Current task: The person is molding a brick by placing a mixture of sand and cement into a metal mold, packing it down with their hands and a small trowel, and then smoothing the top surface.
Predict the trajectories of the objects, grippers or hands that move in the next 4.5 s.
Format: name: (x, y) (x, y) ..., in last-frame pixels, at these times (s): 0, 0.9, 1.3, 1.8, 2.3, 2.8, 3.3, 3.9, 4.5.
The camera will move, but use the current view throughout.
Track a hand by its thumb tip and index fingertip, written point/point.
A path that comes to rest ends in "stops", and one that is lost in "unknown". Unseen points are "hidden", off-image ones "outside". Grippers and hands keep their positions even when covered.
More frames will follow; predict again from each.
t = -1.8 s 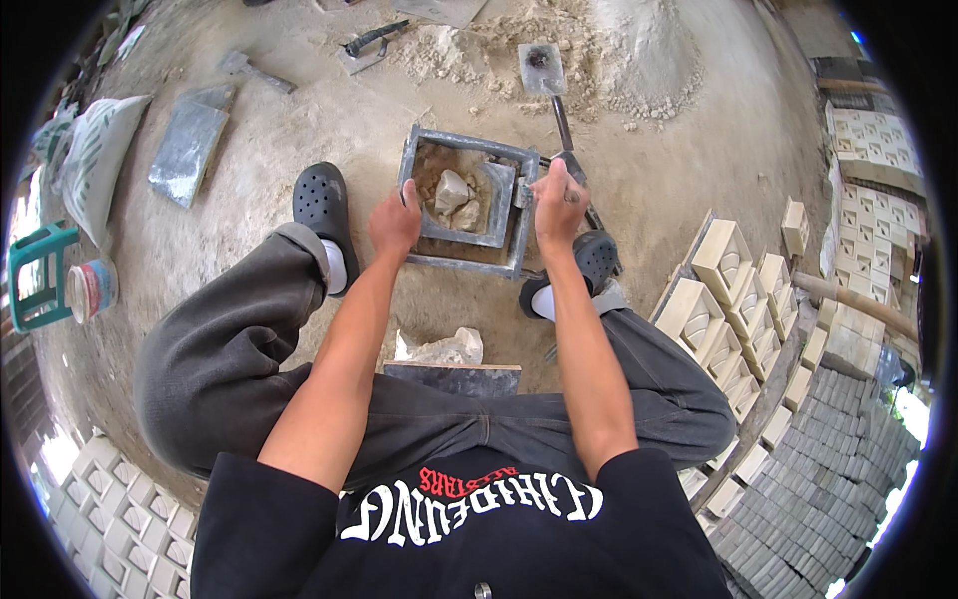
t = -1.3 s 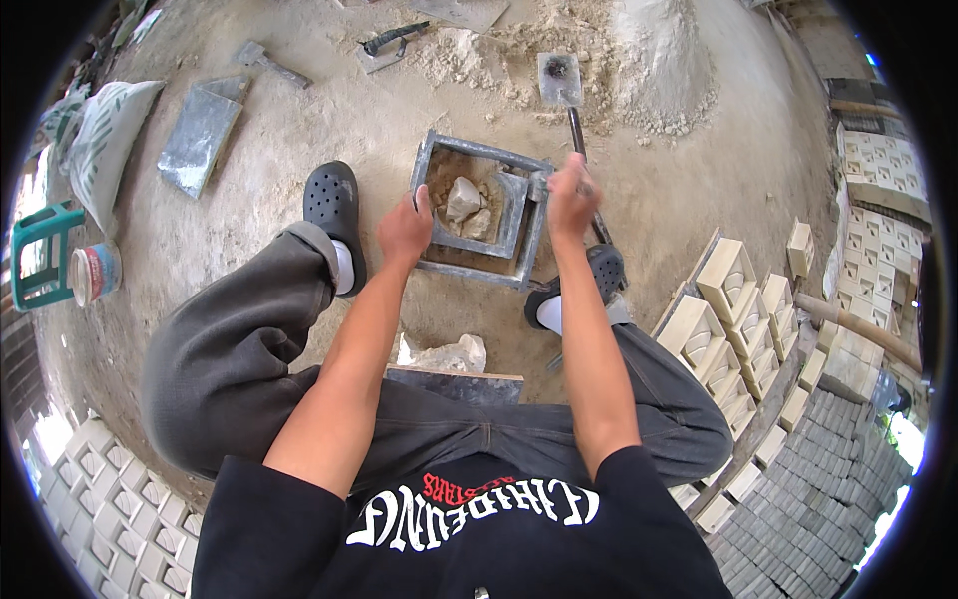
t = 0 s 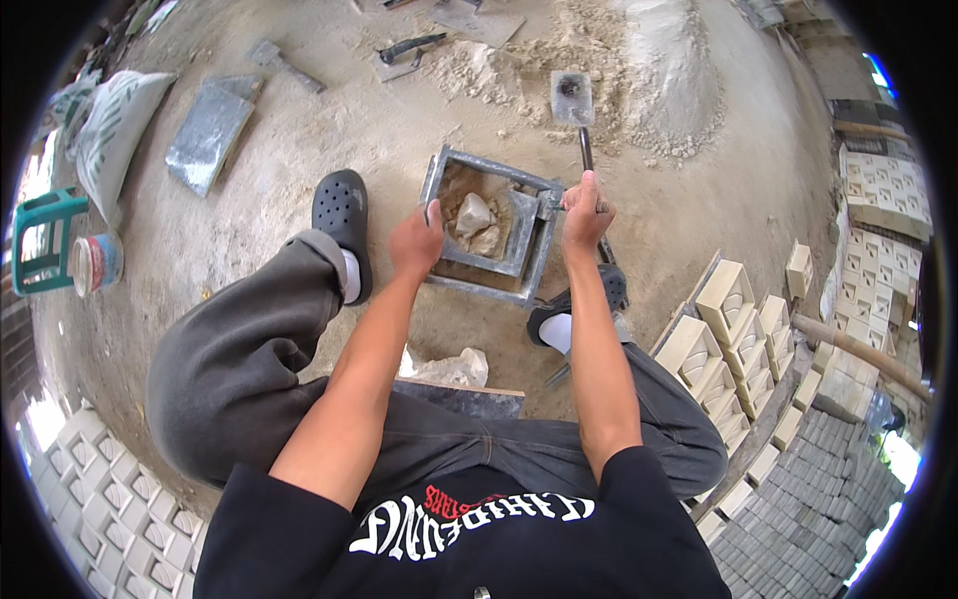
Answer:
green-handled paintbrush: (561, 204) (563, 201) (561, 209) (561, 222) (566, 241) (571, 247) (567, 252) (541, 251) (554, 244)
right hand: (598, 166)/(577, 199) (596, 167)/(576, 202) (593, 179)/(571, 211) (599, 192)/(577, 223) (602, 210)/(577, 243) (603, 215)/(577, 243) (599, 220)/(568, 249) (576, 213)/(552, 243) (608, 213)/(577, 242)

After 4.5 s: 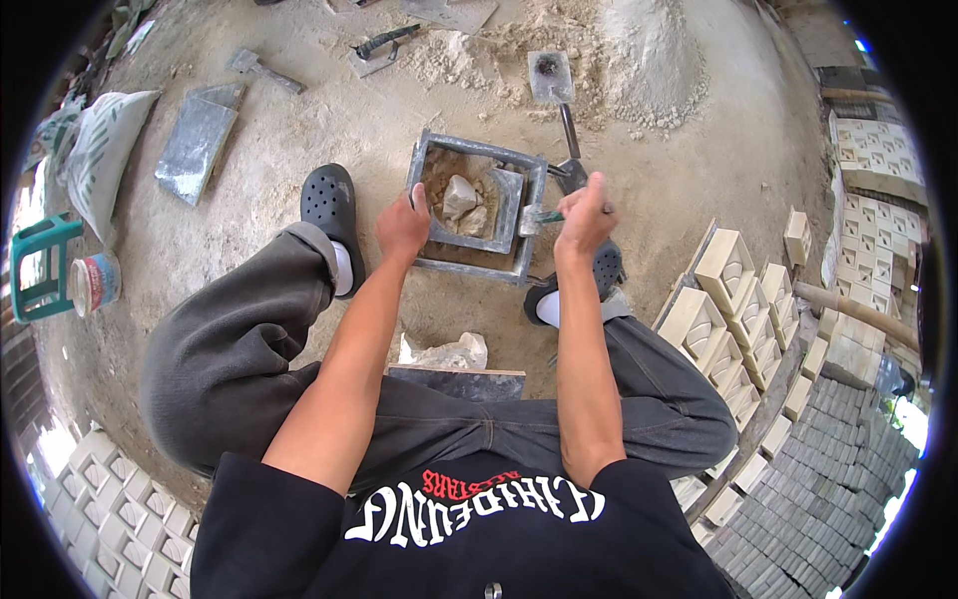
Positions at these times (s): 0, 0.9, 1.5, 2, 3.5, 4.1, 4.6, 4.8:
green-handled paintbrush: (549, 217) (552, 244) (545, 238) (552, 201) (558, 222) (552, 193) (543, 167) (559, 174)
right hand: (601, 182)/(573, 213) (592, 210)/(562, 238) (604, 220)/(565, 240) (571, 169)/(563, 204) (571, 177)/(562, 212) (587, 154)/(571, 189) (572, 121)/(554, 154) (586, 129)/(569, 162)

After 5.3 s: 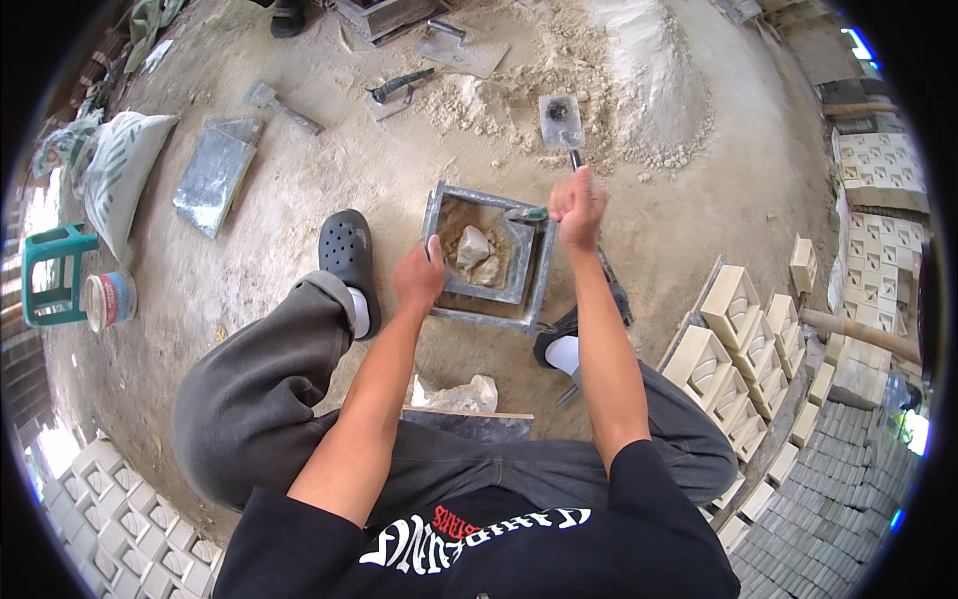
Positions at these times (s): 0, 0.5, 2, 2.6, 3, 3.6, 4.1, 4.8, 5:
green-handled paintbrush: (539, 214) (542, 215) (541, 217) (518, 212) (491, 207) (502, 209) (498, 211) (466, 208) (487, 211)
right hand: (586, 169)/(576, 210) (563, 185)/(565, 222) (571, 177)/(566, 215) (529, 167)/(529, 205) (506, 165)/(508, 203) (519, 164)/(526, 203) (523, 162)/(524, 200) (485, 170)/(487, 207) (488, 162)/(489, 200)

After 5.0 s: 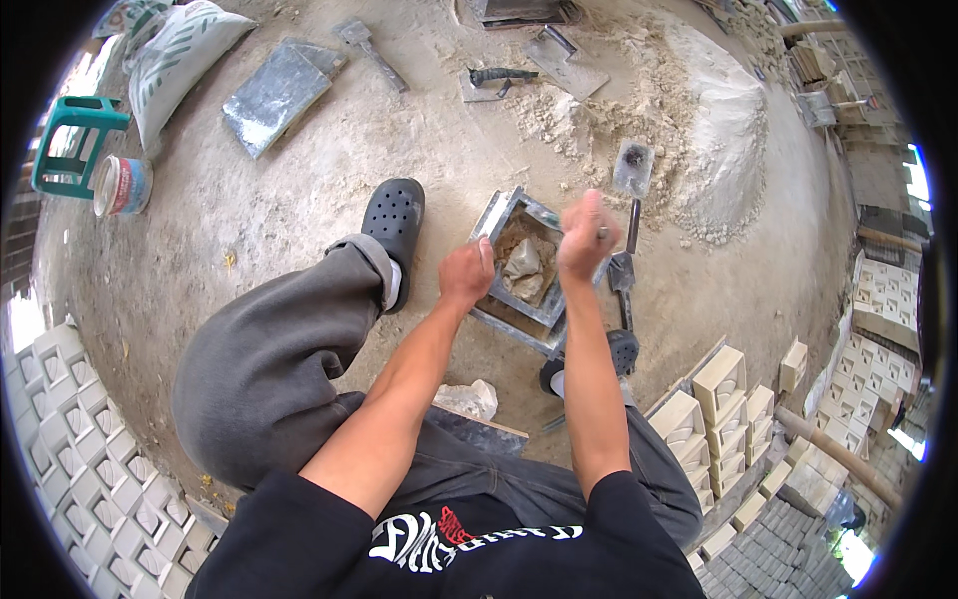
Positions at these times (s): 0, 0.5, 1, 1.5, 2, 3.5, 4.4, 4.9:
green-handled paintbrush: (561, 235) (555, 220) (539, 212) (538, 217) (539, 216) (540, 228) (552, 224) (533, 224)
left hand: (483, 241)/(481, 251) (478, 241)/(480, 239) (478, 243)/(476, 252) (474, 245)/(477, 246) (477, 241)/(478, 244) (480, 244)/(481, 247) (479, 242)/(479, 247) (455, 244)/(466, 259)
right hand: (579, 190)/(565, 225) (582, 182)/(572, 219) (555, 179)/(555, 217) (558, 191)/(557, 229) (561, 192)/(561, 228) (569, 198)/(565, 232) (586, 195)/(573, 227) (559, 199)/(555, 232)

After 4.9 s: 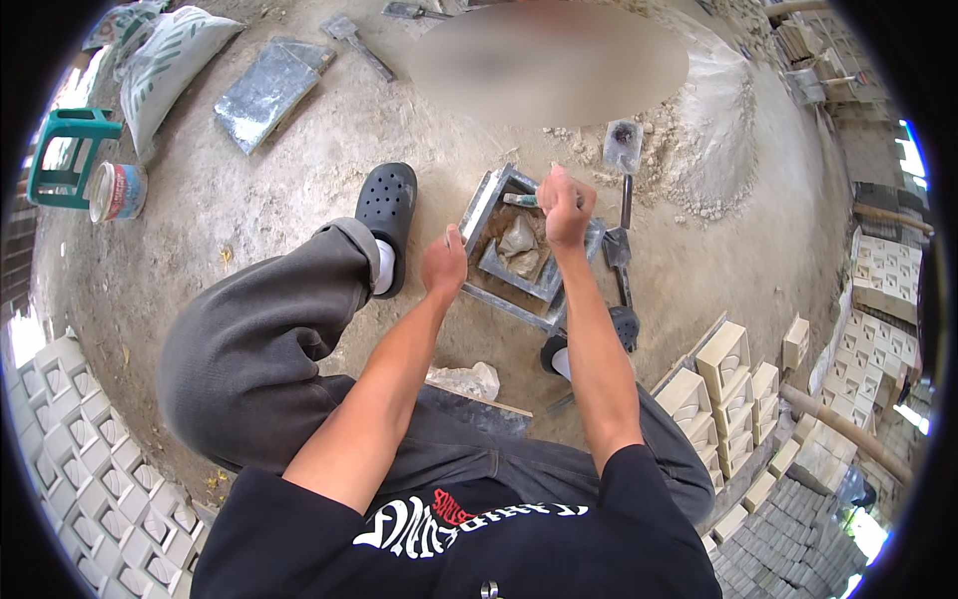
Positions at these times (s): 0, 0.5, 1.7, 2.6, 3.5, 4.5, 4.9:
green-handled paintbrush: (531, 201) (535, 194) (540, 196) (536, 211) (533, 211) (517, 227) (502, 257)
right hand: (556, 175)/(554, 208) (592, 153)/(576, 196) (581, 171)/(578, 208) (562, 182)/(564, 223) (540, 171)/(541, 207) (543, 196)/(545, 238) (508, 209)/(513, 242)

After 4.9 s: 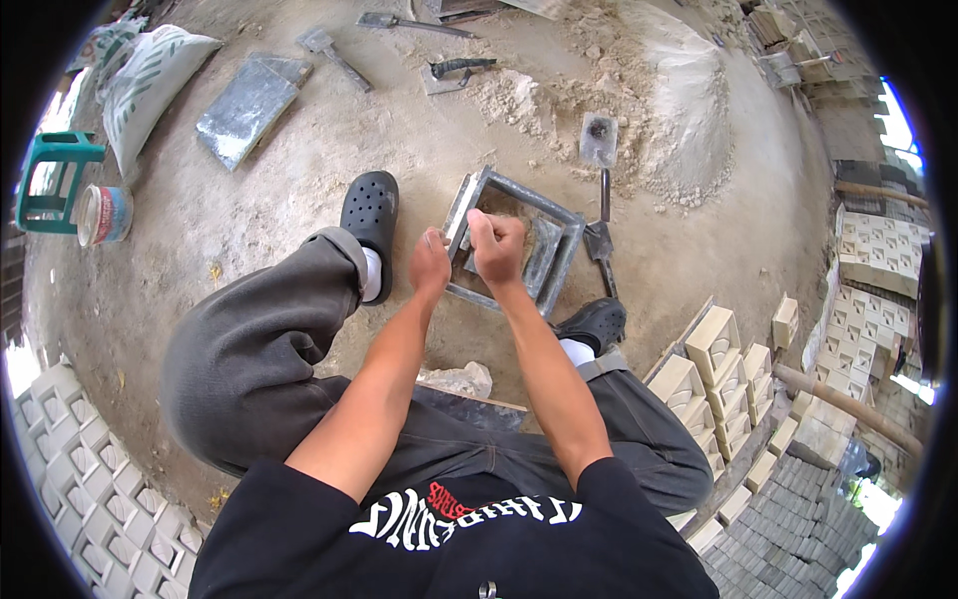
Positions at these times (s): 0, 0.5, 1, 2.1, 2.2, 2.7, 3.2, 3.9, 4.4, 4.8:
green-handled paintbrush: (476, 253) (472, 255) (475, 268) (474, 232) (477, 227) (495, 220) (499, 235) (503, 211) (506, 208) (510, 205)
right hand: (478, 207)/(486, 238) (478, 238)/(484, 270) (481, 253)/(485, 279) (483, 185)/(485, 221) (493, 180)/(495, 223) (520, 180)/(525, 222) (521, 202)/(523, 241) (540, 179)/(537, 218) (532, 164)/(534, 207) (535, 166)/(536, 206)

